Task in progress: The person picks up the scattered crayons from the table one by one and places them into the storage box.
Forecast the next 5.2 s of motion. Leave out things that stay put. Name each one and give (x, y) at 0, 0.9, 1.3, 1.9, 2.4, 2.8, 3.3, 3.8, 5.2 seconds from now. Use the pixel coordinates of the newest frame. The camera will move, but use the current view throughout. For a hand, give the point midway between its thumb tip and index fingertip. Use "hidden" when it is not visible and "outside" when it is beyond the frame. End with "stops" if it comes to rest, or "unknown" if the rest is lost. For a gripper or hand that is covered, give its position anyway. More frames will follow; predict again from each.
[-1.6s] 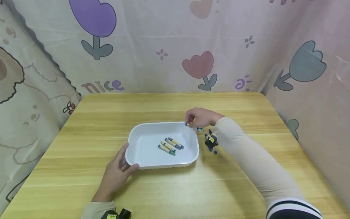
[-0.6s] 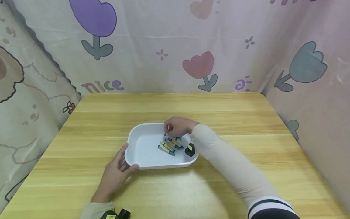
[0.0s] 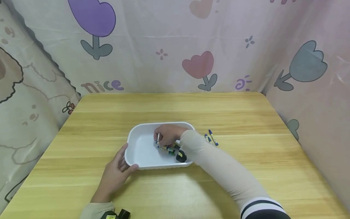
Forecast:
short blue crayon with yellow wrapper: (164, 147) (154, 161) stops
dark blue crayon with yellow wrapper: (213, 137) (213, 137) (213, 137) (213, 137) (213, 137) (214, 138) (211, 136) (211, 135) (179, 130)
right hand: (154, 145) (156, 138) (169, 128) (196, 122) (208, 132) (208, 134) (206, 129) (207, 133) (171, 128)

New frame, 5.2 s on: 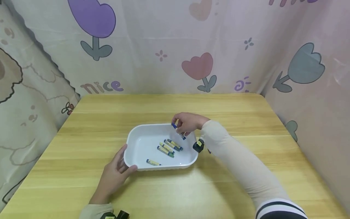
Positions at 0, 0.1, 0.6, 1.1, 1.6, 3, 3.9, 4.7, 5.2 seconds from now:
dark blue crayon with yellow wrapper: (179, 131) (178, 133) (176, 140) stops
medium blue crayon with yellow wrapper: (212, 147) (212, 147) (212, 147) (212, 147) (212, 147) (214, 134) (187, 132) (169, 144) (165, 150)
right hand: (171, 129) (168, 132) (169, 140) (171, 140) (180, 127) (207, 130) (178, 128) (160, 142) (156, 149)

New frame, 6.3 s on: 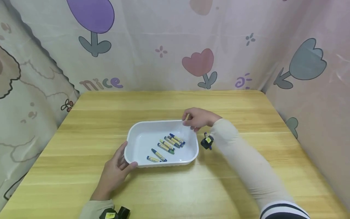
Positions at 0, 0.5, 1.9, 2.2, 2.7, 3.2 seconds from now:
bright blue crayon with yellow wrapper: (208, 141) (208, 141) (195, 125) (184, 129) (170, 141) (167, 147)
right hand: (179, 124) (199, 130) (185, 120) (173, 125) (158, 139) (155, 146)

